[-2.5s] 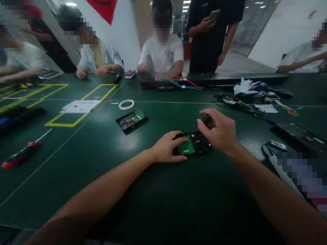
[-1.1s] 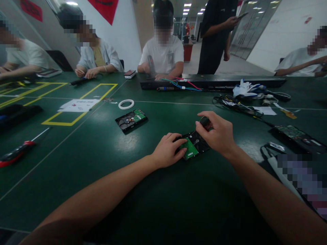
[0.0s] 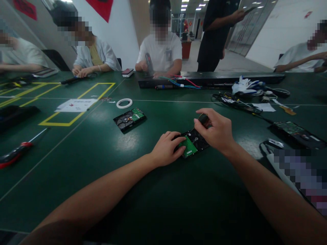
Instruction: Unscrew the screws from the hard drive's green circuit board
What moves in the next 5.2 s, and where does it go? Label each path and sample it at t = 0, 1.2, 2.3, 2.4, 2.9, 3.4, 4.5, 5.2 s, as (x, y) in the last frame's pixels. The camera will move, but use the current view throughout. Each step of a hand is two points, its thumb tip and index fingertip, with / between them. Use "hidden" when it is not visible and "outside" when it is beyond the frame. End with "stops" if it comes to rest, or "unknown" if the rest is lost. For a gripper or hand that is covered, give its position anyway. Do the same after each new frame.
left hand: (184, 147)/(186, 139) (184, 147)/(186, 139) (185, 149)/(188, 140) (185, 149)/(188, 140) (185, 149)/(188, 140) (185, 149)/(188, 140) (190, 160)/(188, 139) (189, 160)/(188, 139)
right hand: (197, 120)/(197, 114) (196, 121)/(193, 108) (197, 122)/(195, 111) (197, 122)/(195, 111) (197, 122)/(196, 110) (196, 122)/(193, 110) stops

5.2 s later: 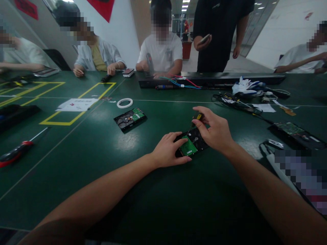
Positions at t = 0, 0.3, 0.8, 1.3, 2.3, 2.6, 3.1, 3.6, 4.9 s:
black and yellow screwdriver: (198, 119) (198, 120) (198, 120) (198, 119) (198, 119) (199, 118) (196, 128) (191, 136) (191, 130)
left hand: (190, 161)/(188, 140) (190, 161)/(188, 140) (190, 160)/(188, 140) (189, 156)/(188, 140) (187, 153)/(188, 140) (187, 153)/(188, 140) (188, 153)/(188, 140) (187, 153)/(188, 141) (185, 151)/(189, 143)
right hand: (195, 121)/(193, 109) (195, 121)/(193, 109) (196, 121)/(193, 109) (196, 121)/(193, 109) (197, 120)/(193, 109) (197, 121)/(194, 109) (191, 128)/(191, 127) (186, 135)/(186, 135) (187, 136)/(186, 134)

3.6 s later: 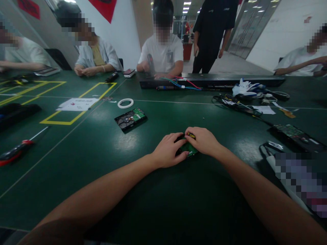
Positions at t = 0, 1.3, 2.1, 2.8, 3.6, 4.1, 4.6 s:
black and yellow screwdriver: (192, 136) (191, 130) (192, 130) (192, 130) (193, 129) (206, 113) (201, 119)
right hand: (187, 136)/(187, 136) (187, 136)/(187, 135) (188, 136)/(187, 135) (188, 136)/(187, 135) (186, 134)/(188, 134) (199, 118)/(200, 106) (197, 123)/(196, 113)

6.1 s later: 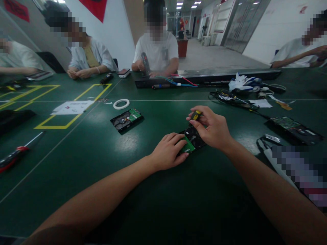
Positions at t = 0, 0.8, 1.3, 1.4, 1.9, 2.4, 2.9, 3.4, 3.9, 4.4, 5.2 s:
right hand: (192, 121)/(191, 110) (192, 121)/(191, 110) (192, 121)/(191, 111) (192, 121)/(191, 110) (189, 124)/(188, 111) (190, 122)/(186, 108) (191, 120)/(187, 108) (188, 120)/(185, 110) (193, 120)/(186, 111) (188, 119)/(187, 111) (190, 112)/(189, 109)

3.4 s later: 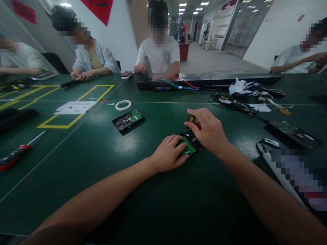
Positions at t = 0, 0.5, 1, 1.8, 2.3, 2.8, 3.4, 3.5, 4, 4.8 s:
right hand: (189, 122)/(186, 112) (193, 123)/(187, 114) (188, 122)/(188, 113) (191, 115)/(189, 112) (195, 116)/(191, 110) (194, 115)/(190, 110) (191, 117)/(187, 110) stops

